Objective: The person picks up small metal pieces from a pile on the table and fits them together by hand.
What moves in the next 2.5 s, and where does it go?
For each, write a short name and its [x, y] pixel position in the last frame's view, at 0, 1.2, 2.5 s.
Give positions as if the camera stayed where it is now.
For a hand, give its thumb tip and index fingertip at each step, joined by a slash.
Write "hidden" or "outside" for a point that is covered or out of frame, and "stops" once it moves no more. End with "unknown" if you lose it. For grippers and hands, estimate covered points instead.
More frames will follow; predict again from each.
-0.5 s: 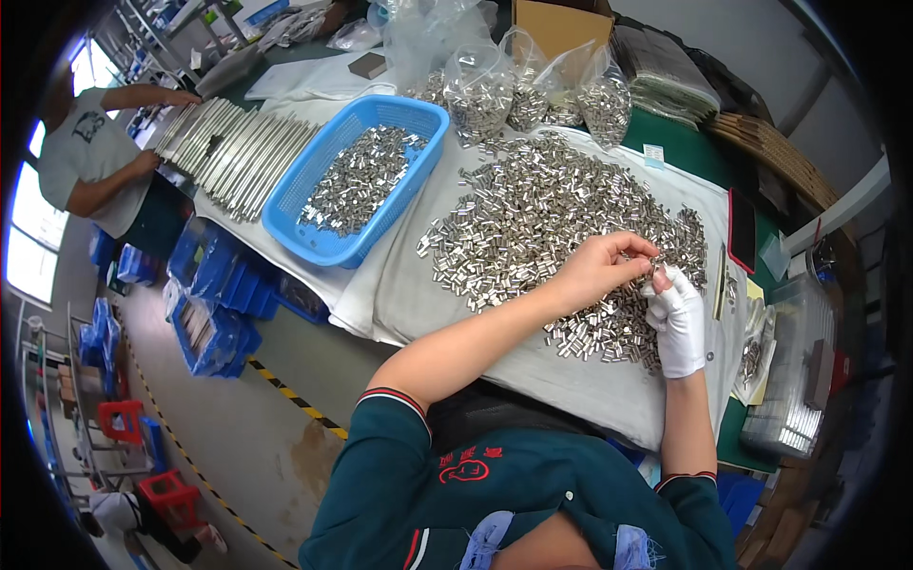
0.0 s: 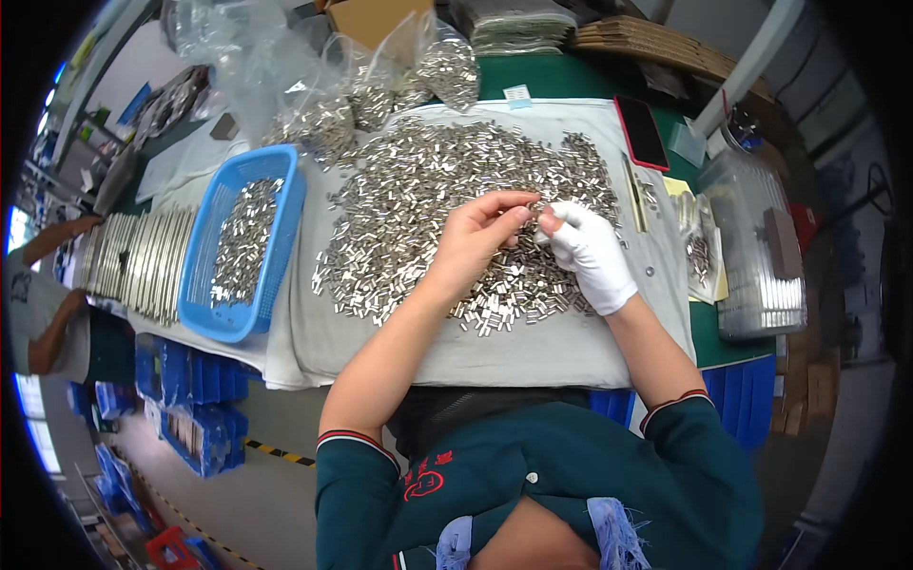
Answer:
left hand: [527, 212]/[537, 200] [535, 234]/[534, 212] [534, 232]/[541, 206]

